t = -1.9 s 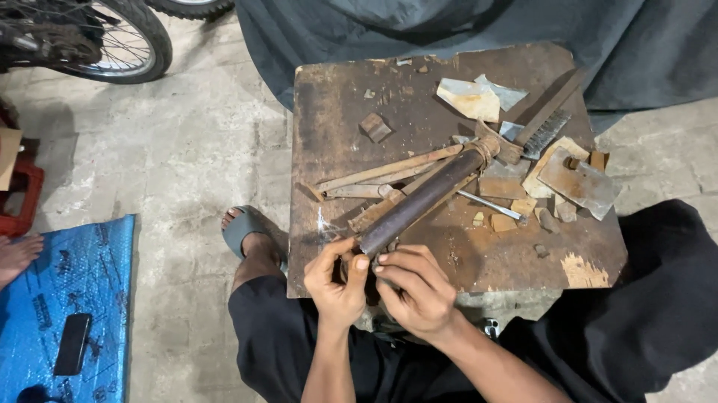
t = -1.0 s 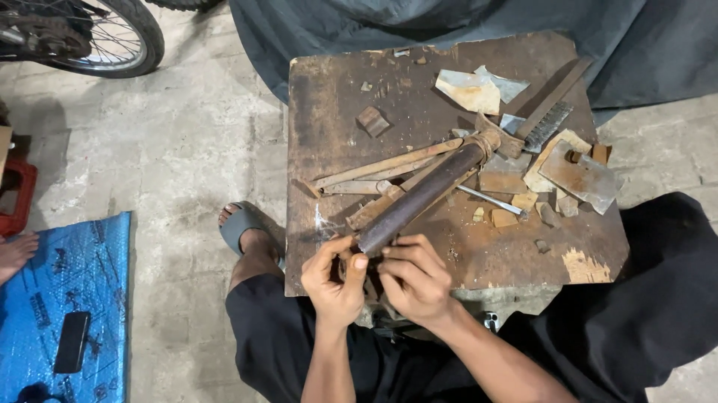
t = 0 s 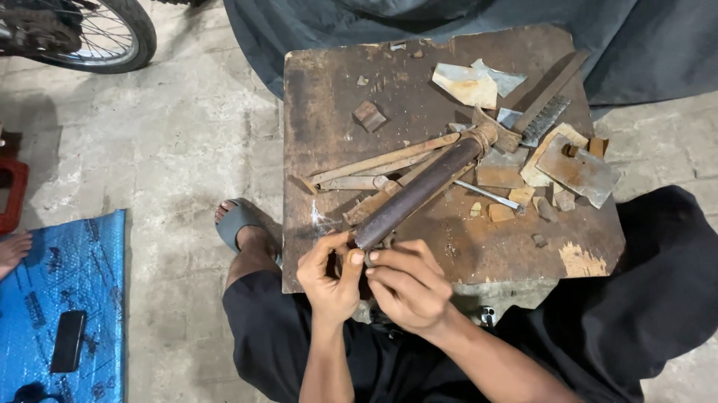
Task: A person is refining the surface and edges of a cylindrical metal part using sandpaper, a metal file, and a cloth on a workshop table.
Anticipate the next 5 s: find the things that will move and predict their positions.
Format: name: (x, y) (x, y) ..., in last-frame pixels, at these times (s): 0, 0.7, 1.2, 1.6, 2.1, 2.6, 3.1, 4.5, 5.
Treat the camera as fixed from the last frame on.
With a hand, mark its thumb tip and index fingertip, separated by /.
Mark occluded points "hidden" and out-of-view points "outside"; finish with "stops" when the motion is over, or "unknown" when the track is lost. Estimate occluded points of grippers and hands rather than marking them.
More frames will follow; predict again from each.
crumpled gray-brown cloth: hidden hidden (383, 291) (380, 281) (400, 269) (429, 246) (380, 234) (427, 233) (441, 231)
right hand: (369, 268)/(372, 271) (370, 264)/(371, 269) (385, 247)/(397, 252) (371, 259)/(389, 274) (431, 209)/(444, 213) (438, 185)/(423, 154) (382, 277)/(375, 193) (463, 189)/(463, 159) (476, 176)/(475, 143)

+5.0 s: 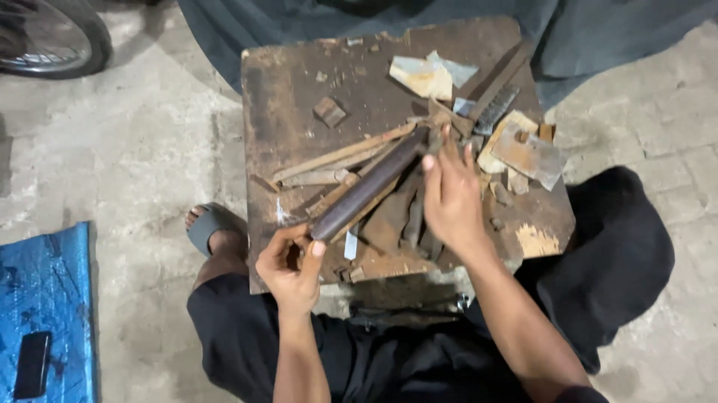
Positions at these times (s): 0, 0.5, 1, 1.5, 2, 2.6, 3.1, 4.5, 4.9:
rusty metal stand with dark cylindrical tube: (371, 182) (373, 179) (355, 167) (337, 143) (353, 134) (351, 134) (350, 132) (342, 138) (344, 138)
small worn sandpaper scrap: (500, 193) (500, 193) (500, 193) (500, 193) (500, 193) (500, 193) (486, 197) (405, 127) (411, 124)
left hand: (319, 242)/(309, 231) (312, 235)/(309, 226) (280, 217)/(274, 201) (250, 163)/(232, 143) (378, 142)/(359, 125) stops
right hand: (429, 162)/(427, 130) (396, 258)/(374, 244) (502, 129)/(493, 124) (514, 181)/(503, 177) (512, 156)/(506, 146) (518, 156)/(512, 142) (484, 205)/(482, 195) (402, 140)/(401, 115) (406, 130)/(397, 120)

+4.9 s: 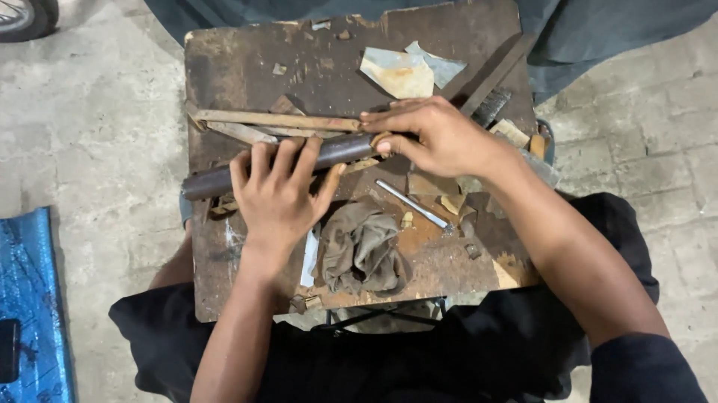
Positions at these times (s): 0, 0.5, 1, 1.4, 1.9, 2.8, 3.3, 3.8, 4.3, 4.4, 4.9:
small worn sandpaper scrap: (379, 141) (374, 153) (372, 148) (381, 148) (378, 147) (369, 129) (381, 133) (371, 130) (374, 147) (376, 144) (383, 145)
right hand: (372, 150)/(364, 135) (370, 159)/(365, 138) (365, 160)/(379, 148) (376, 155)/(391, 153) (366, 148)/(385, 146) (369, 127)/(383, 135) (377, 134)/(388, 133) (370, 134)/(378, 130) (372, 145)/(384, 144) (375, 136)/(386, 142) (377, 141)/(391, 143)

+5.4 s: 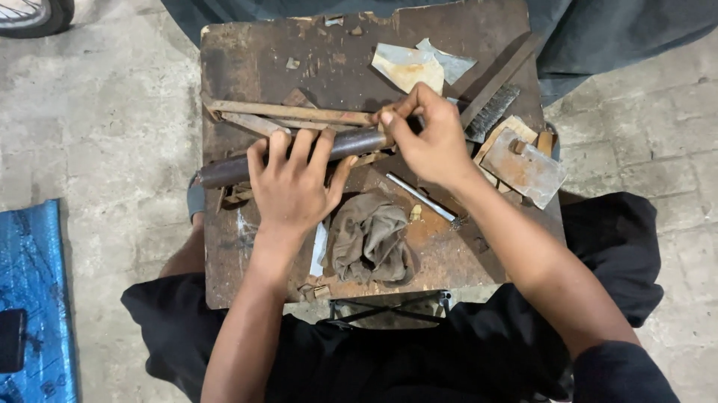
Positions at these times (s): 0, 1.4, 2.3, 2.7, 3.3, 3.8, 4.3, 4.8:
small worn sandpaper scrap: (384, 115) (388, 113) (392, 143) (397, 141) (392, 144) stops
left hand: (354, 155)/(328, 135) (354, 155)/(331, 132) (355, 154)/(329, 131) (354, 155)/(329, 132) (311, 158)/(294, 131) (262, 178)/(248, 150) (264, 184)/(254, 152) (262, 182)/(254, 155)
right hand: (386, 120)/(396, 125) (389, 113)/(401, 117) (395, 149)/(409, 153) (399, 146)/(410, 150) (392, 145)/(396, 137) (389, 146)/(394, 137) (395, 149)/(407, 152) (391, 153)/(405, 158)

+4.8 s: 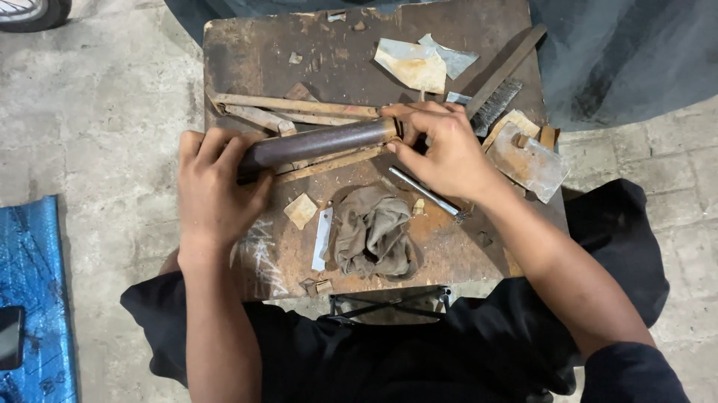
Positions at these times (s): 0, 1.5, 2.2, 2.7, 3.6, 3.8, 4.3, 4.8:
small worn sandpaper scrap: (390, 140) (351, 147) (360, 147) (359, 149) (368, 145) (358, 148) (418, 111) (400, 144)
left hand: (262, 176)/(254, 148) (264, 158)/(252, 141) (266, 163)/(252, 142) (266, 162)/(254, 144) (261, 167)/(255, 148) (262, 165)/(254, 146) (270, 166)/(259, 141) (269, 168)/(258, 145)
right hand: (391, 146)/(406, 151) (360, 146)/(376, 121) (364, 146)/(374, 120) (360, 147)/(362, 117) (365, 146)/(369, 122) (362, 146)/(373, 133) (417, 113)/(422, 106) (400, 148)/(399, 150)

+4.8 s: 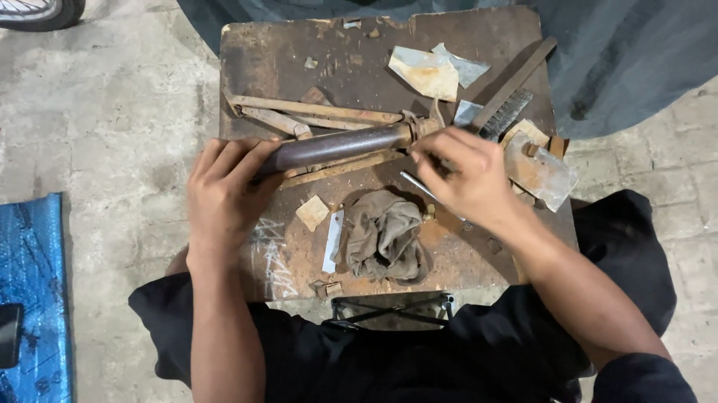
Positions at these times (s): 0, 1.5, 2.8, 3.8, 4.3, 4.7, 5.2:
small worn sandpaper scrap: (414, 150) (407, 149) (403, 152) stops

